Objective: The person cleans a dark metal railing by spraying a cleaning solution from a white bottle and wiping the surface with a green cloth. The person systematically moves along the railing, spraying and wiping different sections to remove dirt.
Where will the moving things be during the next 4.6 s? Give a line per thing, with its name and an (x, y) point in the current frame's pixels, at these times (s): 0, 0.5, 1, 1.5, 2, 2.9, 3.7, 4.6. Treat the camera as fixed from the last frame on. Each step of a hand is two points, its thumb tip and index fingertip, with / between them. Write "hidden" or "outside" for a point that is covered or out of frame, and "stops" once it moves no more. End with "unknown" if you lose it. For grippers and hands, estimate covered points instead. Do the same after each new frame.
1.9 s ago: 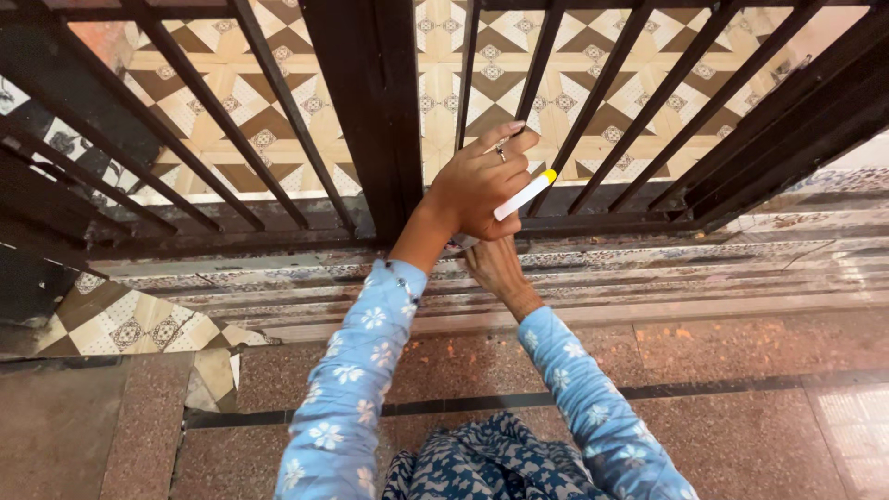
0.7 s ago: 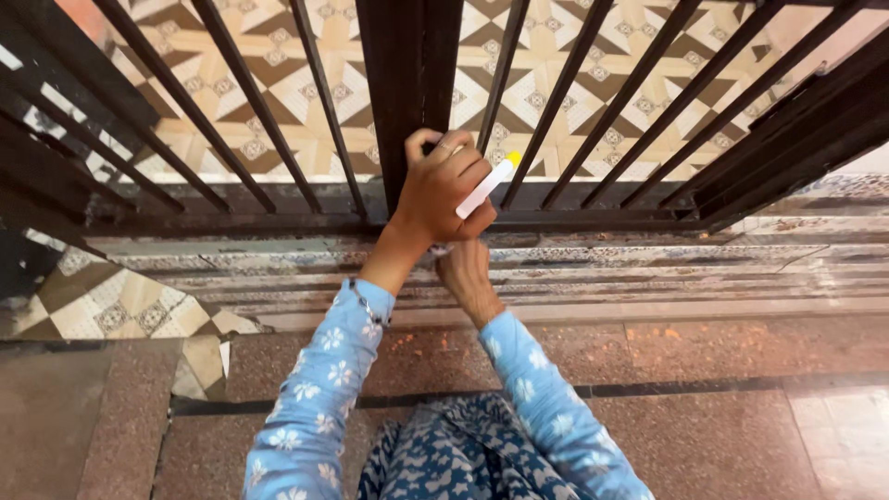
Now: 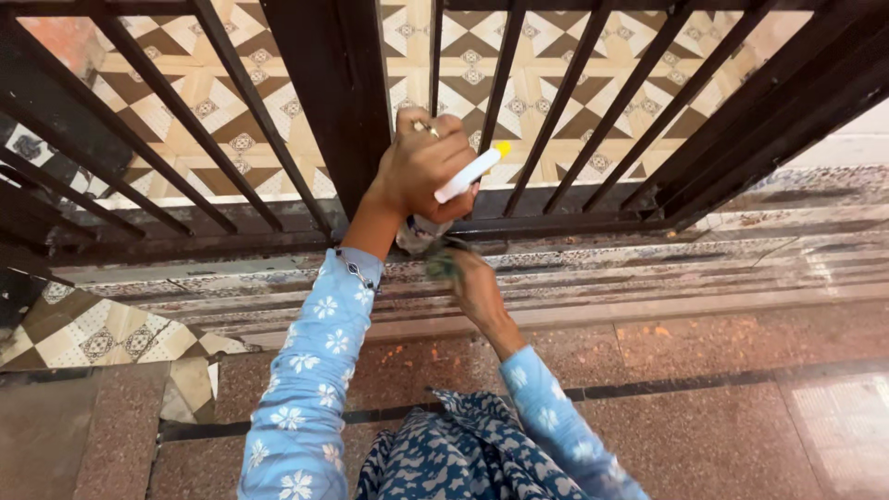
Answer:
green patterned cloth: (442, 264) (438, 244) (593, 197) (434, 254) (600, 225) hidden (581, 214) (597, 209)
left hand: (472, 182)/(470, 166) (467, 191)/(456, 174) (462, 185)/(449, 175) (463, 190)/(449, 175) (461, 189)/(446, 178) (462, 191)/(448, 178) stops
right hand: (460, 274)/(453, 253) (439, 250)/(448, 231) (571, 233)/(579, 230) (451, 266)/(449, 240) (604, 259)/(616, 218) (440, 243)/(444, 246) (569, 237)/(576, 227) (591, 233)/(596, 219)

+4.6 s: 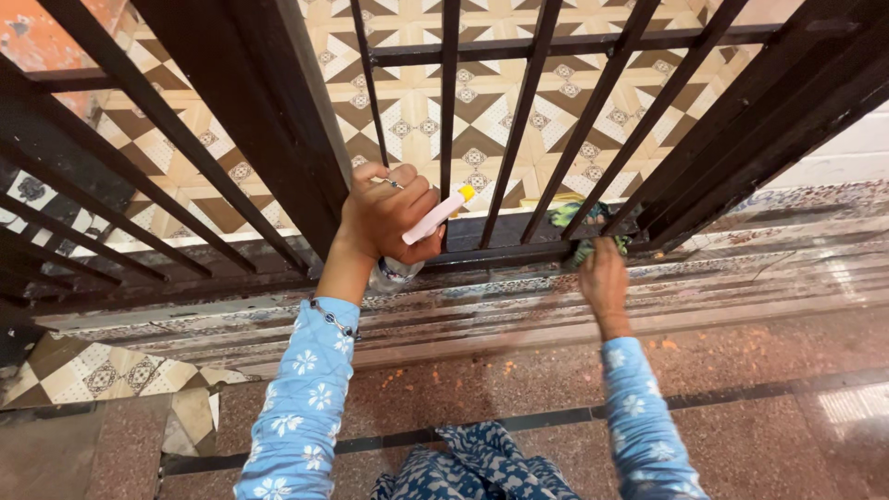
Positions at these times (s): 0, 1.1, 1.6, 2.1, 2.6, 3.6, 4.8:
white spray bottle with yellow nozzle: (426, 226) (418, 218) (500, 213) (505, 214) (503, 217) (510, 222) (509, 224)
green patterned cloth: (590, 231) (702, 220) (651, 187) (774, 76) (625, 229) (601, 219) (673, 173)
left hand: (438, 222)/(427, 210) (436, 214)/(427, 198) (516, 213)/(522, 191) (518, 215)/(526, 191) (516, 218)/(521, 192) (525, 223)/(520, 198) (521, 225)/(528, 208)
right hand: (585, 255)/(590, 240) (713, 247)/(706, 218) (637, 205)/(649, 191) (724, 127)/(743, 107) (620, 240)/(621, 230) (586, 231)/(601, 207) (652, 185)/(649, 152)

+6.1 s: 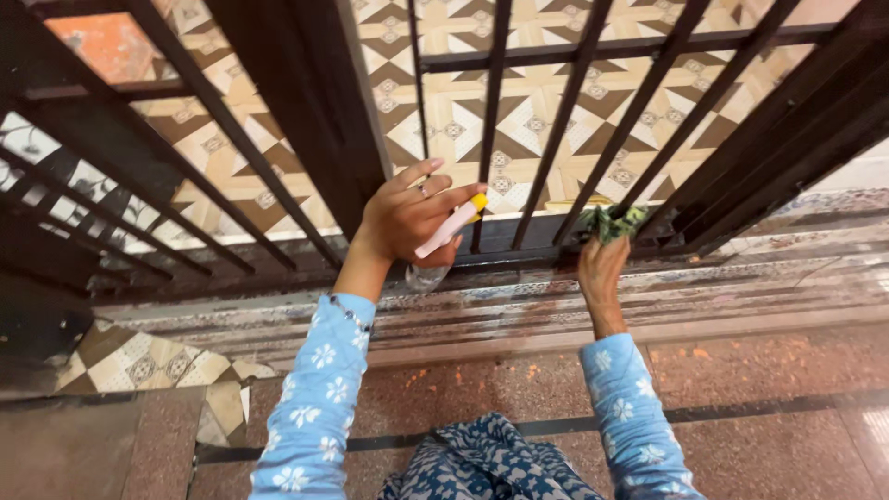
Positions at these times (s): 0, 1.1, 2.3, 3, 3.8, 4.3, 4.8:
white spray bottle with yellow nozzle: (443, 235) (448, 234) (449, 238) (454, 235) (422, 224) stops
green patterned cloth: (611, 222) (614, 174) (608, 110) (633, 74) (580, 236) (510, 195) (544, 102)
left hand: (456, 231)/(474, 206) (460, 230)/(477, 205) (463, 232)/(484, 206) (466, 226)/(485, 204) (439, 218)/(448, 204) (432, 211)/(444, 192) (432, 214)/(443, 201)
right hand: (605, 231)/(613, 222) (604, 180)/(632, 158) (572, 161)/(587, 139) (584, 122)/(586, 99) (559, 255)/(552, 243) (495, 219)/(500, 206) (523, 133)/(525, 112)

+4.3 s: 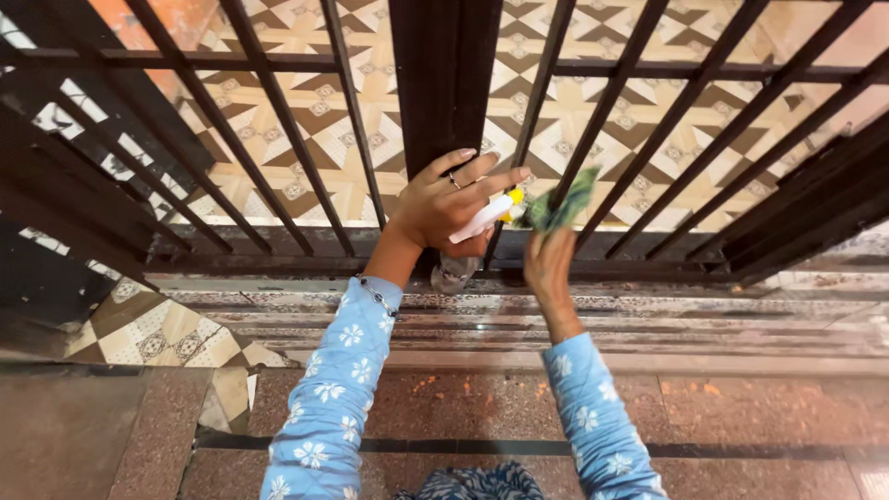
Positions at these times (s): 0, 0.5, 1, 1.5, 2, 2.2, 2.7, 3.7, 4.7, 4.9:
white spray bottle with yellow nozzle: (478, 226) (482, 227) (481, 227) (480, 234) (485, 233) (480, 230) (485, 235) (470, 249) (465, 248) (457, 255)
green patterned cloth: (558, 206) (615, 116) (547, 233) (587, 117) (547, 238) (573, 176) (545, 245) (534, 194) (527, 158) (519, 188)
left hand: (499, 212)/(511, 195) (499, 214)/(509, 203) (493, 218)/(511, 202) (498, 223)/(512, 207) (496, 223)/(513, 201) (493, 224)/(513, 201) (495, 230)/(521, 195) (478, 252)/(480, 231) (473, 247)/(469, 238) (466, 252)/(471, 245)
right hand: (541, 228)/(547, 216) (591, 144)/(594, 125) (535, 245)/(532, 226) (597, 136)/(578, 132) (538, 242)/(535, 232) (571, 210)/(576, 174) (547, 238)/(541, 247) (522, 223)/(518, 203) (528, 154)/(521, 174) (518, 185)/(513, 197)

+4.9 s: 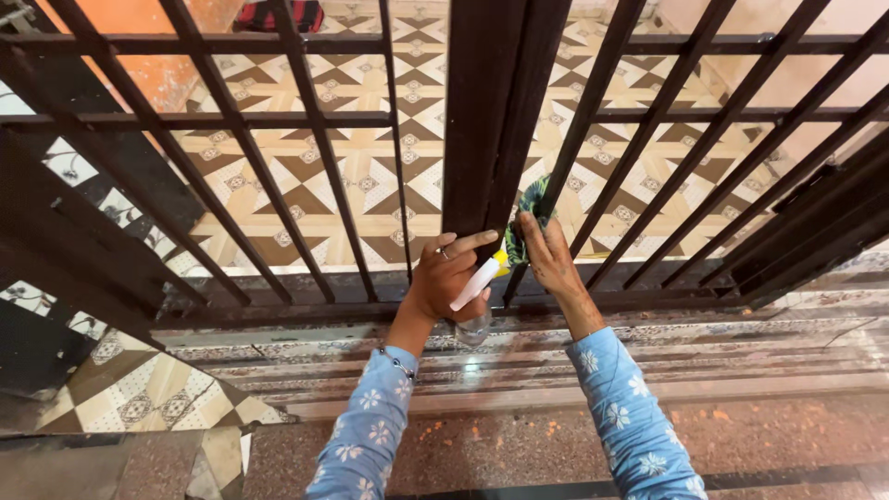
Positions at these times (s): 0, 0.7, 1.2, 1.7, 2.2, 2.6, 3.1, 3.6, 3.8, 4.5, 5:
white spray bottle with yellow nozzle: (476, 287) (422, 274) (418, 272) (415, 273) (420, 268) (422, 269) (426, 270) (425, 269) (430, 270) (436, 281) (435, 279)
green patterned cloth: (526, 219) (617, 241) (493, 277) (586, 160) (550, 189) (500, 213) (508, 218) (551, 223) (554, 224) (519, 259) (624, 96)
left hand: (485, 284)/(489, 276) (439, 266)/(412, 274) (430, 267)/(414, 267) (425, 264)/(414, 264) (429, 262)/(417, 264) (433, 266)/(417, 266) (434, 266)/(422, 264) (436, 267)/(426, 267) (439, 268)/(431, 267) (444, 278)/(435, 275) (444, 277)/(432, 275)
right hand: (526, 216)/(520, 228) (598, 264)/(604, 240) (470, 294)/(479, 270) (504, 194)/(555, 166) (480, 203)/(533, 172) (470, 234)/(493, 196) (472, 245)/(486, 207) (479, 236)/(543, 208) (480, 241)/(546, 209) (477, 276)/(511, 243) (526, 164)/(591, 117)

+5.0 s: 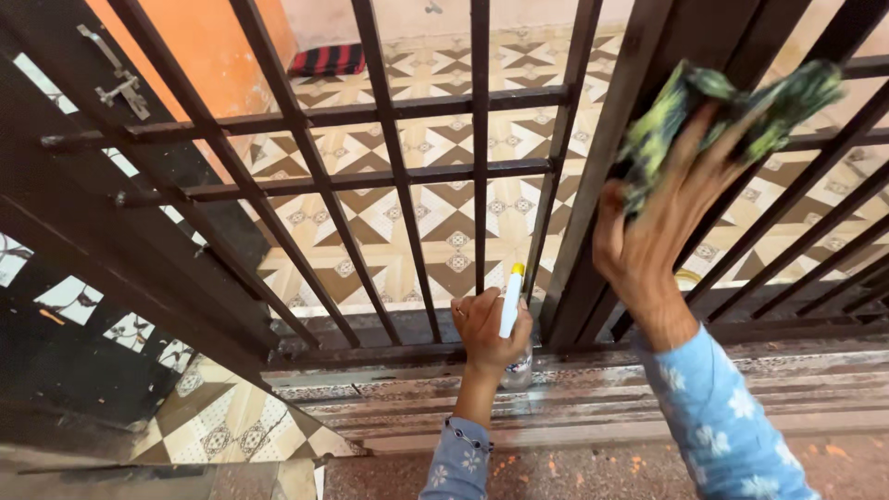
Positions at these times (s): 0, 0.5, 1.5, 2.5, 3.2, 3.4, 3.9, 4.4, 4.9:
white spray bottle with yellow nozzle: (513, 307) (503, 312) (520, 357) (515, 356) (519, 272) (521, 277) (509, 276) (515, 276) (515, 282)
green patterned cloth: (715, 118) (564, 291) (564, 370) (720, 158) (614, 229) (650, 151) (547, 338) (592, 360) (667, 297)
left hand: (521, 305)/(510, 302) (514, 308)/(494, 310) (552, 378)/(531, 332) (527, 348)/(511, 322) (532, 274)/(535, 240) (530, 276)/(538, 242) (524, 279)/(540, 249) (529, 280)/(547, 253) (525, 286)/(545, 257)
right hand: (608, 190)/(680, 141) (550, 305)/(554, 281) (592, 392)/(584, 374) (689, 218)/(699, 160) (570, 260)/(602, 222) (602, 200)/(607, 174) (548, 359)/(541, 353) (631, 330)/(615, 337) (677, 316)/(688, 297)

